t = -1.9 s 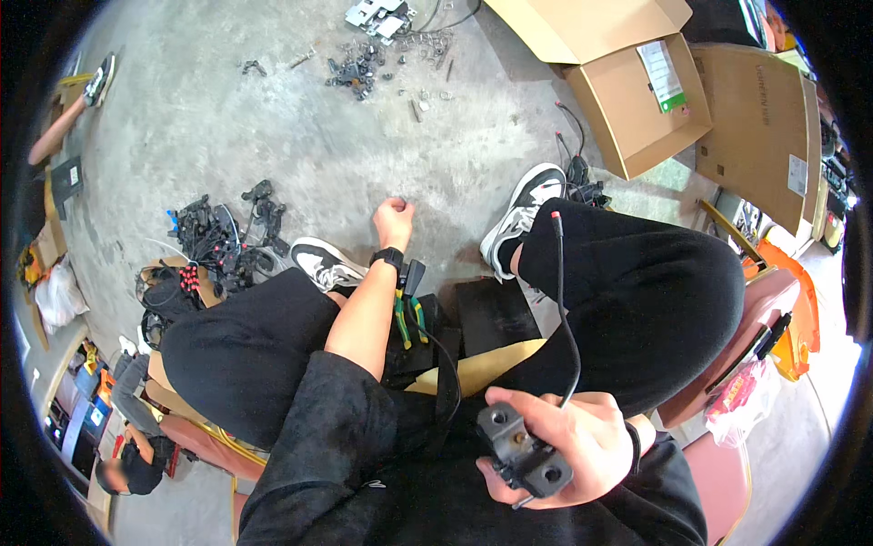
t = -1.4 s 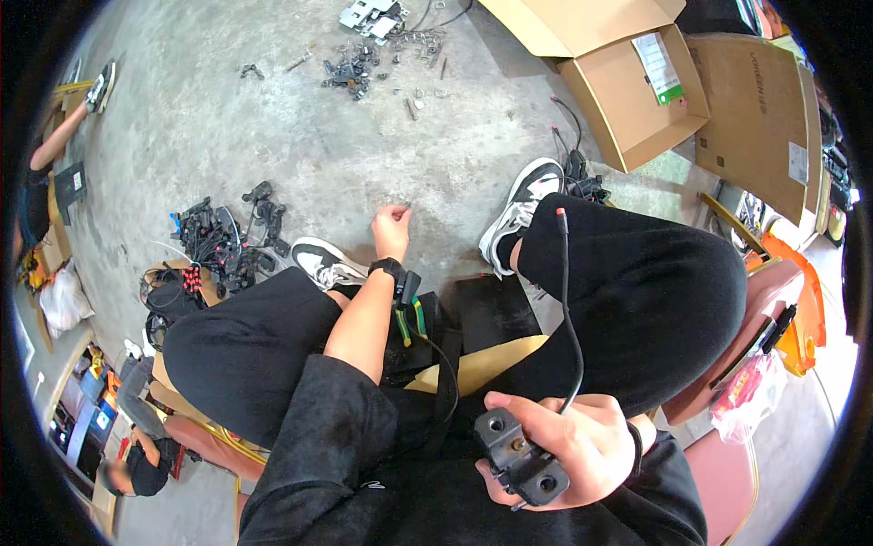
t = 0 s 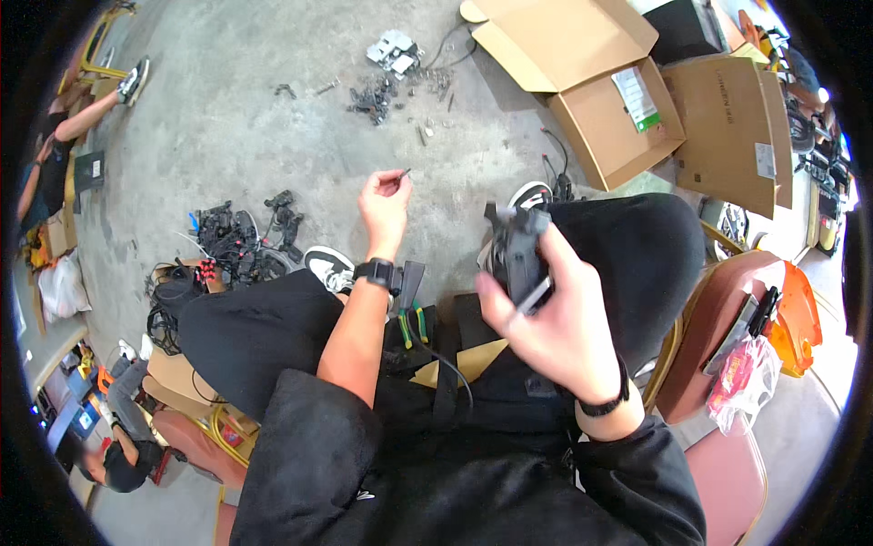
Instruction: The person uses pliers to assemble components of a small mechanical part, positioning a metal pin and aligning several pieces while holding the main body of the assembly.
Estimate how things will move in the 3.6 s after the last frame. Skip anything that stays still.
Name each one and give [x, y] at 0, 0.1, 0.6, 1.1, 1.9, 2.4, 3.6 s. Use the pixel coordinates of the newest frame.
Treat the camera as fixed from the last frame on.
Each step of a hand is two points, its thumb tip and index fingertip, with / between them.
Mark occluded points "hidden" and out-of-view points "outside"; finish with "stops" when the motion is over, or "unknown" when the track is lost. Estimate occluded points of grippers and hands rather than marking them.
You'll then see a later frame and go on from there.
black brake lever housing with cable: [518, 253] [524, 237] [420, 285] [405, 270] [413, 286] [385, 304] [384, 314]
thin silver hex key: [532, 298] [528, 271] [431, 299] [414, 283] [404, 294] [397, 302] [411, 368]
small dark metal pin: [405, 173] [413, 171] [392, 295] hidden hidden [319, 295] [367, 316]
left hand: [406, 181]/[400, 178] [411, 179]/[403, 171] [395, 309]/[393, 306] [392, 303]/[389, 297] [388, 318]/[398, 302] [322, 298]/[307, 295] [363, 321]/[346, 320]
right hand: [490, 283]/[508, 236] [494, 265]/[524, 220] [422, 310]/[424, 249] [413, 293]/[410, 241] [407, 315]/[407, 282] [377, 338]/[360, 282] [393, 310]/[356, 287]

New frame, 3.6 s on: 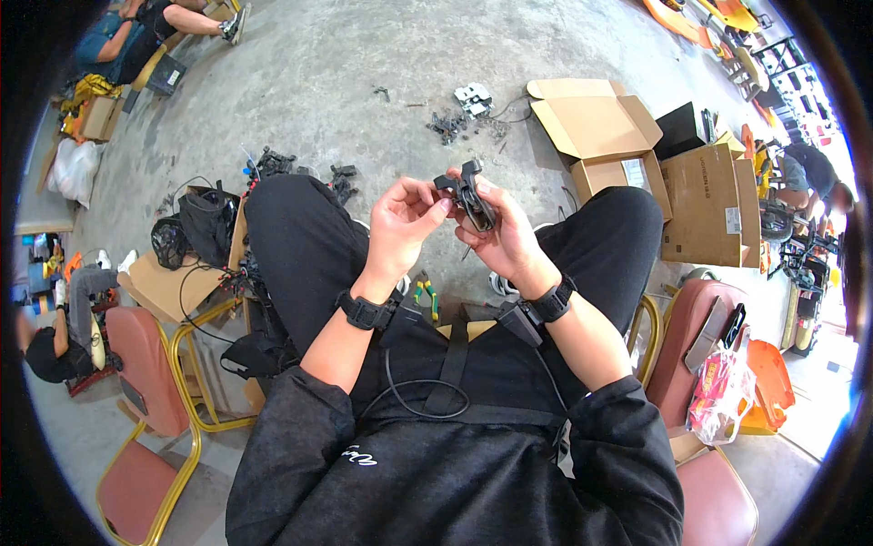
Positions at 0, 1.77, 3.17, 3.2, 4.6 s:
thin silver hex key: [467, 253] [484, 194] [459, 258] stops
right hand: [481, 183]/[450, 175] [457, 189]/[465, 167] [476, 188]/[447, 180] [476, 188]/[447, 180] [480, 182]/[453, 178]

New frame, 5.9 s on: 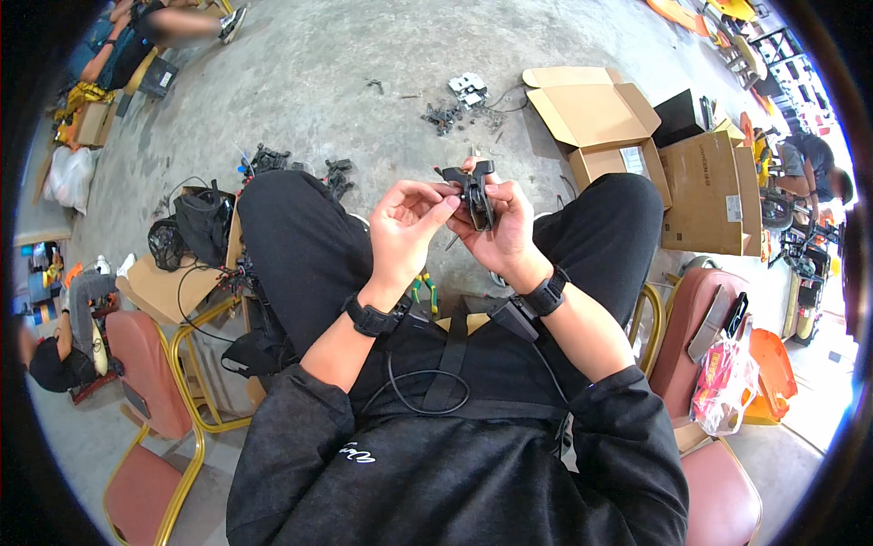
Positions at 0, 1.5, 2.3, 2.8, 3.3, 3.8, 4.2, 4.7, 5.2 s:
black brake lever housing with cable: [473, 192] [472, 193] [584, 161] [651, 180] [686, 190] [679, 185] [659, 165] [605, 195] [538, 256]
thin silver hex key: [453, 242] [450, 244] [523, 203] [583, 213] [629, 220] [628, 200] [605, 183] [513, 235] hidden
small dark metal pin: [458, 197] [458, 206] hidden hidden hidden hidden hidden [422, 153] [504, 251]
left hand: [450, 203]/[439, 194] [457, 216]/[443, 214] [353, 178]/[358, 174] [463, 182]/[462, 179] [498, 182]/[496, 171] [493, 180]/[491, 178] [476, 111]/[475, 110] [412, 160]/[397, 136] [488, 261]/[482, 236]
right hand: [490, 187]/[466, 168] [490, 184]/[462, 169] [612, 163]/[574, 144] [680, 181]/[657, 158] [699, 184]/[696, 164] [690, 180]/[683, 169] [686, 173]/[658, 137] [640, 196]/[607, 161] [580, 251]/[530, 193]

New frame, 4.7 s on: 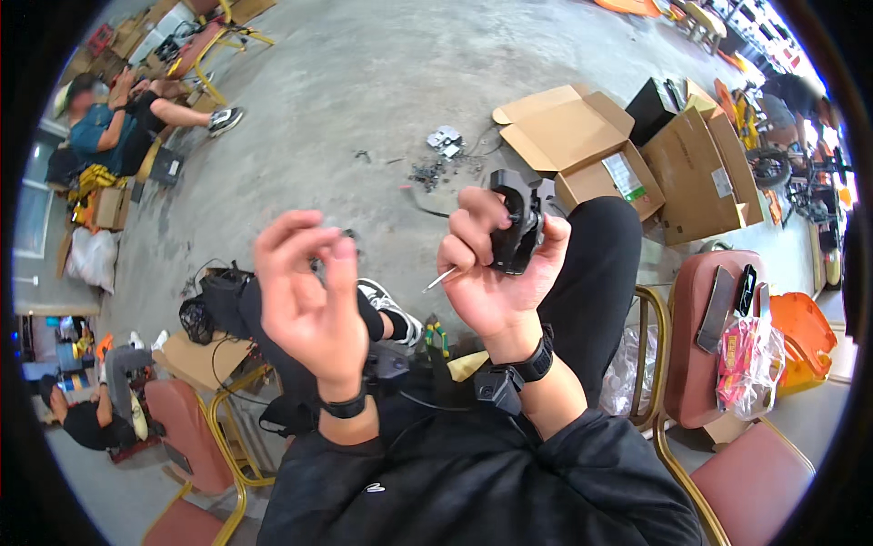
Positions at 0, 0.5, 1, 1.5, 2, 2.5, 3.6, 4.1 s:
black brake lever housing with cable: [518, 222] [466, 292] [447, 293] [456, 282] [448, 270] [438, 252] stops
thin silver hex key: [441, 278] hidden hidden hidden hidden hidden hidden [413, 295]
small dark metal pin: [348, 233] [432, 293] [427, 293] [437, 285] [433, 274] [424, 253] stops
left hand: [343, 240]/[325, 227] [423, 304]/[412, 285] [421, 304]/[411, 291] [434, 297]/[423, 284] [430, 282]/[425, 264] [422, 263]/[412, 242] [417, 256]/[417, 250] [416, 256]/[416, 247]
right hand: [556, 212]/[511, 193] [498, 280]/[451, 240] [479, 298]/[442, 251] [485, 285]/[456, 244] [470, 268]/[448, 235] [452, 240]/[434, 225] stops

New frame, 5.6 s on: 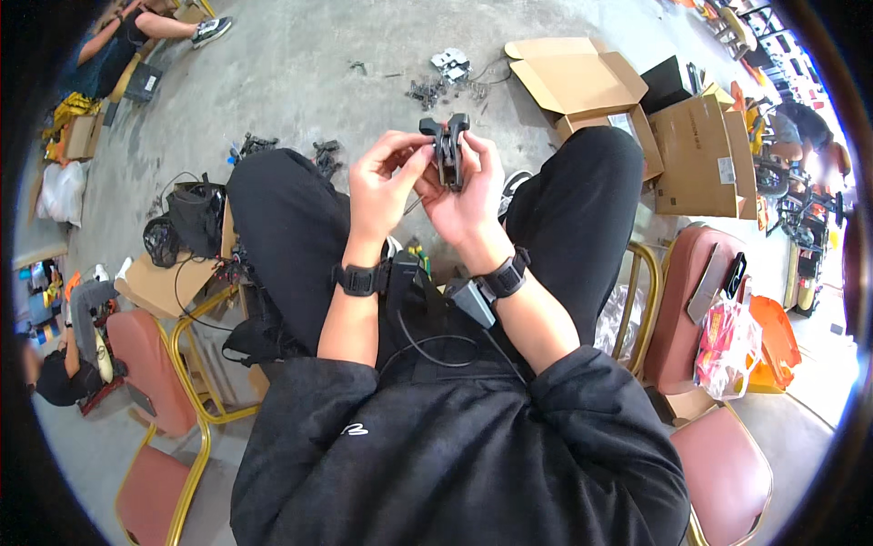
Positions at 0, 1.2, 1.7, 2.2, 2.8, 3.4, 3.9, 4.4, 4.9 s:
black brake lever housing with cable: [447, 149] [580, 138] [591, 140] [583, 124] [534, 141] [467, 178] [452, 177] stops
green and yellow pliers: [417, 257] [417, 257] [417, 257] [436, 218] [483, 125] [396, 168] [381, 154] [372, 152] [371, 148]
left hand: [428, 153]/[429, 141] [420, 167]/[415, 165] [430, 274]/[412, 268] [424, 245]/[419, 250] [433, 205]/[443, 152] [429, 203]/[440, 161] [427, 205]/[440, 165] stops
right hand: [469, 133]/[442, 130] [615, 135]/[577, 101] [618, 135]/[581, 109] [607, 121]/[552, 86] [546, 157]/[529, 107] [476, 209]/[472, 151] [461, 199]/[457, 147] [457, 201]/[457, 148] [456, 193]/[455, 145]

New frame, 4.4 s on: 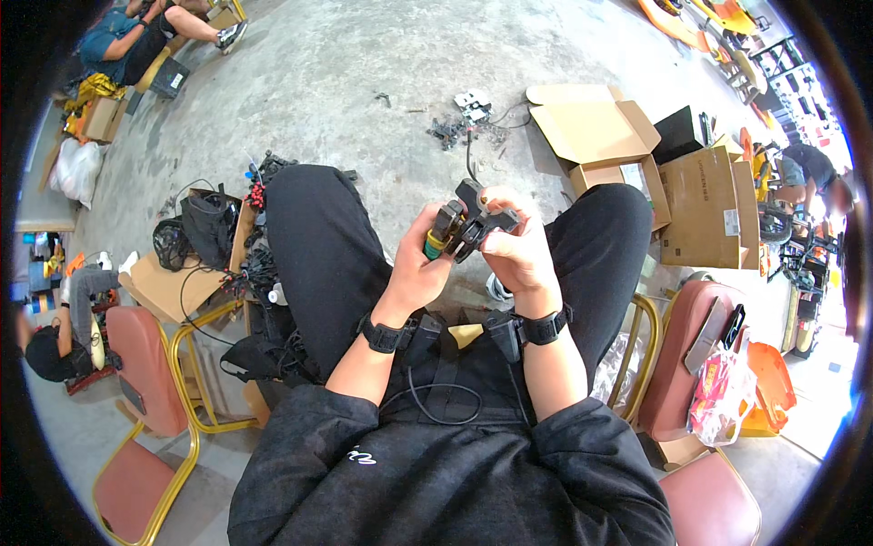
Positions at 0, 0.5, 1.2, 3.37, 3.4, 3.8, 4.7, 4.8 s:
black brake lever housing with cable: [476, 222] [477, 219] [474, 217] [442, 181] [441, 180] [433, 176] [449, 187] [451, 187]
green and yellow pliers: [442, 231] [441, 227] hidden [427, 204] [424, 205] [419, 204] [427, 204] [428, 204]
right hand: [479, 249]/[483, 196] [478, 241]/[481, 193] [479, 240]/[478, 192] [486, 191]/[476, 207] [485, 193]/[475, 211] [484, 188]/[473, 212] [471, 211]/[472, 201] [475, 206]/[473, 200]

